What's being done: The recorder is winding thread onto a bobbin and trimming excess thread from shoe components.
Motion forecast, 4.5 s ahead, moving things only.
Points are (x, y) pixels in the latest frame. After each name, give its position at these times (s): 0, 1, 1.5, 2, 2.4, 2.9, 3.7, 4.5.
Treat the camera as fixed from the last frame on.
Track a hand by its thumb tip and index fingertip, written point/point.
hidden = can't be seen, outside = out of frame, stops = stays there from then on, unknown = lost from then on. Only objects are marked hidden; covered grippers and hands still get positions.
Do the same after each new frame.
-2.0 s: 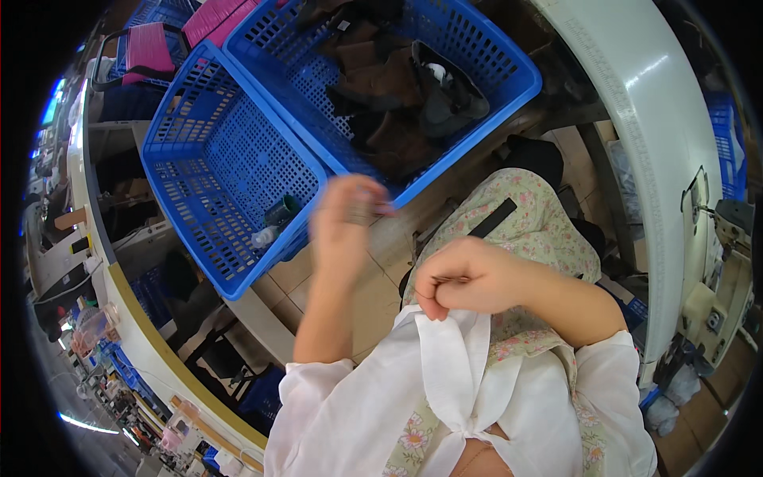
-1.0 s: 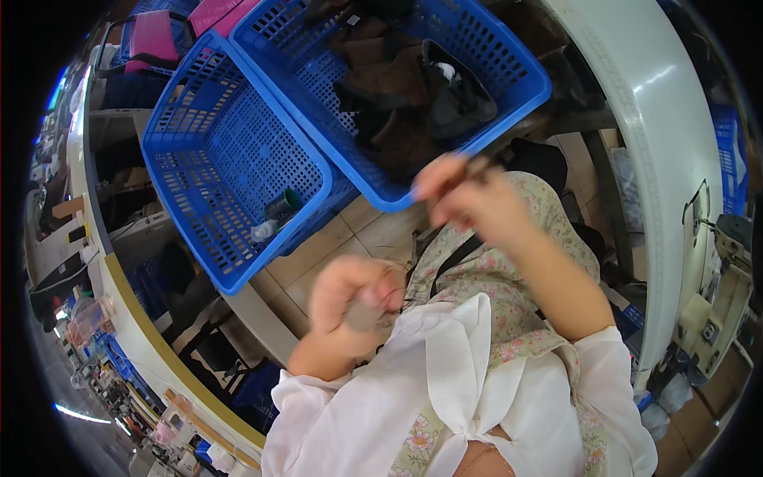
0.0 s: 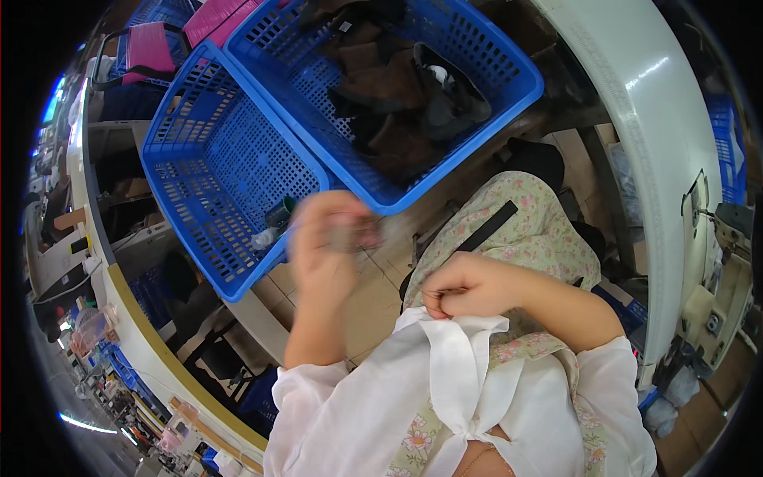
dark metal thread snips: (451, 291) (619, 171) (487, 278) (432, 259) (542, 193) (467, 279) (492, 279) (516, 274)
small grey metal bobbin: (341, 236) (433, 293) (394, 229) (368, 321) (432, 297) (368, 206) (407, 238) (428, 232)
thin black thread: hidden (443, 312) (420, 317) (400, 322) (450, 304) (390, 205) hidden hidden
left hand: (350, 207)/(358, 209) (453, 277)/(456, 280) (410, 207)/(416, 209) (384, 302)/(392, 293) (454, 291)/(451, 294) (377, 188)/(385, 186) (418, 221)/(425, 224) (437, 214)/(444, 217)
right hand: (444, 307)/(442, 319) (595, 171)/(582, 179) (475, 297)/(471, 309) (432, 274)/(412, 282) (507, 229)/(494, 242) (456, 291)/(447, 302) (477, 289)/(472, 304) (495, 292)/(495, 303)

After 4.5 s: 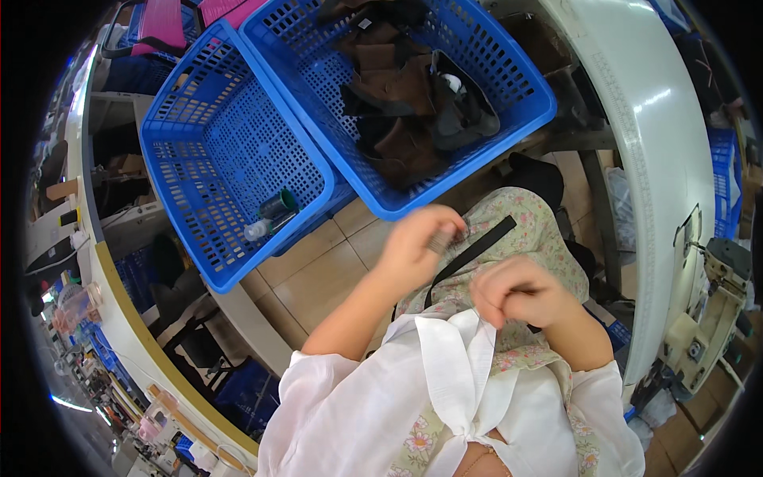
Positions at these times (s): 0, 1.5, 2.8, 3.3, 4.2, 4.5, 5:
dark metal thread snips: (522, 291) (602, 268) (480, 295) (473, 221) (450, 263) (553, 305) (450, 266)
small grey metal bobbin: (440, 241) (457, 287) (407, 218) (453, 353) (382, 347) (436, 234) (362, 330)
thin black thread: hidden (497, 291) (417, 224) (428, 326) (424, 328) (454, 238) (383, 327)
left hand: (450, 224)/(457, 228) (473, 276)/(476, 281) (414, 202)/(419, 203) (477, 338)/(483, 339) (407, 334)/(407, 329) (448, 220)/(452, 218) (369, 307)/(382, 302)
right hand: (501, 305)/(501, 316) (559, 300)/(563, 311) (465, 315)/(460, 323) (460, 245)/(432, 235) (445, 281)/(434, 290) (516, 330)/(522, 340) (446, 289)/(437, 297)

